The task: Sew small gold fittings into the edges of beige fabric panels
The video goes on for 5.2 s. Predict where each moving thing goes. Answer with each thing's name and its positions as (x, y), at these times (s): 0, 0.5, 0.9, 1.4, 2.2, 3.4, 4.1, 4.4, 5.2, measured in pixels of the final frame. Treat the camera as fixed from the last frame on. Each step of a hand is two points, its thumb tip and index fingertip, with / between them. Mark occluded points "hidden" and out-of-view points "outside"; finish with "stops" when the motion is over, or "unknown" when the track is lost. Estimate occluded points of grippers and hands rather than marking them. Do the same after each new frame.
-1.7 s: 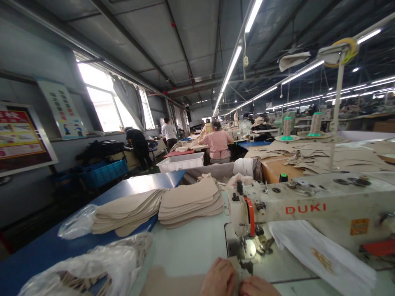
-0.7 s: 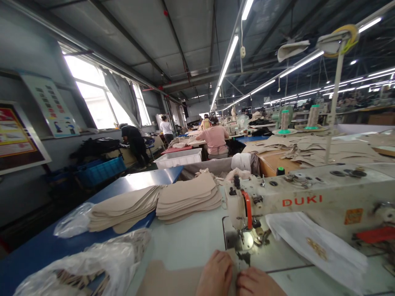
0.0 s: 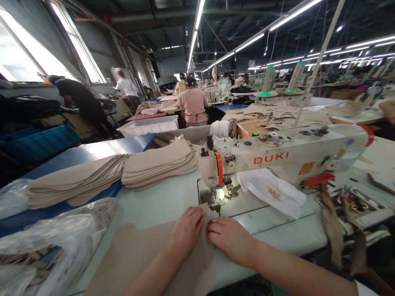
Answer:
beige fabric panel: (151, 257) (154, 256) (154, 254) (153, 255) (152, 259) (171, 228) (172, 227) (172, 229) (170, 231)
left hand: (204, 215)/(206, 221) (205, 214)/(208, 218) (205, 214)/(208, 219) (205, 215)/(208, 219) (207, 216)/(209, 220) (216, 198)/(219, 199) (214, 197)/(217, 198) (214, 198)/(217, 199) (212, 203)/(217, 198)
right hand: (209, 243)/(209, 242) (209, 243)/(210, 242) (209, 243)/(210, 241) (210, 243)/(209, 241) (210, 239)/(210, 236) (218, 208)/(217, 207) (219, 207)/(217, 206) (219, 207)/(217, 207) (220, 212)/(218, 210)

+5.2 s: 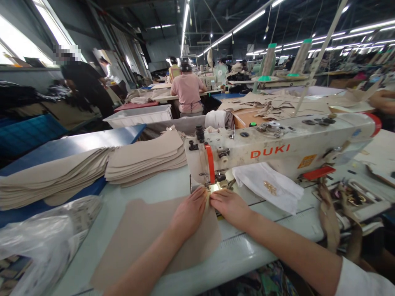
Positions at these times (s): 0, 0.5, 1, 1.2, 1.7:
beige fabric panel: (157, 232) (158, 227) (159, 226) (159, 228) (147, 249)
left hand: (205, 200)/(210, 194) (205, 200)/(210, 194) (204, 199)/(209, 192) (204, 198)/(209, 192) (200, 211)/(206, 202)
right hand: (213, 209)/(211, 206) (212, 206)/(210, 204) (212, 205)/(210, 202) (212, 206)/(210, 204) (209, 220)/(209, 218)

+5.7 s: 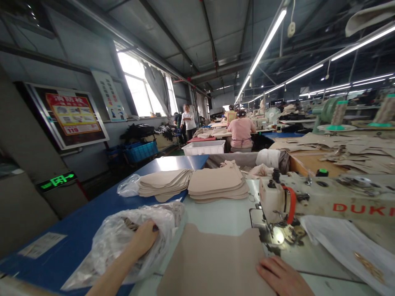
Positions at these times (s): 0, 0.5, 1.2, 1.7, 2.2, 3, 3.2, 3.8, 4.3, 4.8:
beige fabric panel: (213, 263) (215, 258) (221, 235) (217, 249) stops
small beige fabric tab: hidden hidden hidden hidden hidden (268, 271) (266, 270) (272, 278) (263, 265) (266, 271)
small gold ring fitting: hidden hidden hidden hidden (340, 241) (276, 266) (276, 269) (276, 279) (267, 264) (270, 270)
left hand: (156, 231)/(159, 231) (148, 222)/(151, 226) (238, 236)/(241, 236) (240, 233)/(243, 232) (243, 232)/(244, 229) (269, 270)/(274, 271) (265, 267)/(269, 267) (278, 276)/(272, 279) (267, 263)/(266, 266) (271, 271)/(267, 274)
right hand: (268, 279)/(257, 271) (261, 272)/(255, 265) (305, 271)/(289, 255) (357, 247)/(354, 252) (340, 238)/(335, 239) (289, 278)/(274, 270) (285, 280)/(279, 277) (281, 281)/(276, 278) (268, 263)/(265, 262) (272, 271)/(269, 266)

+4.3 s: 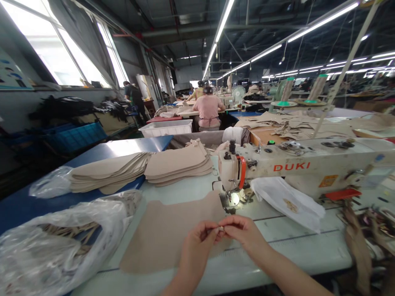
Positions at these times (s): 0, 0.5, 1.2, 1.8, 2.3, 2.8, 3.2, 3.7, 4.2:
small beige fabric tab: (218, 230) (219, 235) (220, 236) (220, 236) (223, 242) (222, 244) (224, 240) stops
small gold ring fitting: (221, 229) (222, 233) (225, 234) (225, 236) (226, 241) (224, 244) (227, 239) stops
left hand: (221, 228)/(220, 231) (223, 234)/(220, 237) (218, 230)/(217, 234) (221, 229)/(220, 233) (231, 240)/(225, 242) (220, 246)/(222, 247) (226, 244)/(221, 245) (224, 240)/(223, 241) (223, 239)/(221, 242)
right hand: (221, 228)/(219, 227) (224, 234)/(222, 230) (225, 233)/(227, 233) (226, 235)/(226, 235) (225, 241)/(228, 239) (229, 252)/(228, 250) (231, 242)/(231, 247) (232, 240)/(230, 244) (232, 240)/(229, 244)

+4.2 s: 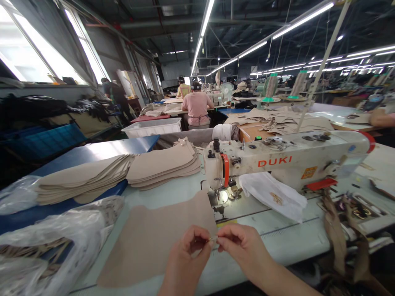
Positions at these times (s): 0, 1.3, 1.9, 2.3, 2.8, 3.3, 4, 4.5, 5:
beige fabric panel: (156, 238) (160, 255) (160, 255) stops
small beige fabric tab: (213, 242) (210, 211) (210, 208) (211, 210) stops
small gold ring fitting: (215, 240) (213, 210) (212, 207) (214, 210) (215, 213) (217, 217) hidden hidden hidden
left hand: (210, 241)/(208, 244) (205, 224)/(208, 212) (209, 214)/(212, 220) (208, 213)/(212, 219) (209, 213)/(212, 219) (209, 213)/(212, 219) (211, 212)/(213, 217) stops
right hand: (218, 241)/(215, 245) (213, 215)/(211, 217) (212, 212)/(212, 216) (218, 217)/(217, 221) (218, 219)/(218, 220) (222, 241)/(221, 237) (214, 239)/(214, 238) (214, 239)/(214, 238) (215, 230)/(213, 228)

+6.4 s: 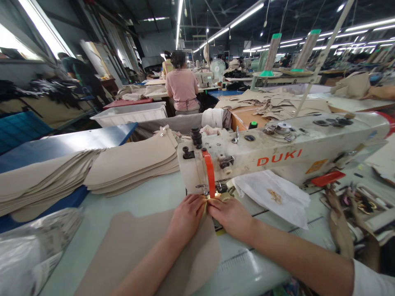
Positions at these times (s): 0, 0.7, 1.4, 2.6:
left hand: (207, 202)/(209, 204) (206, 202)/(210, 202) (204, 213)/(209, 204) (202, 208)/(207, 201)

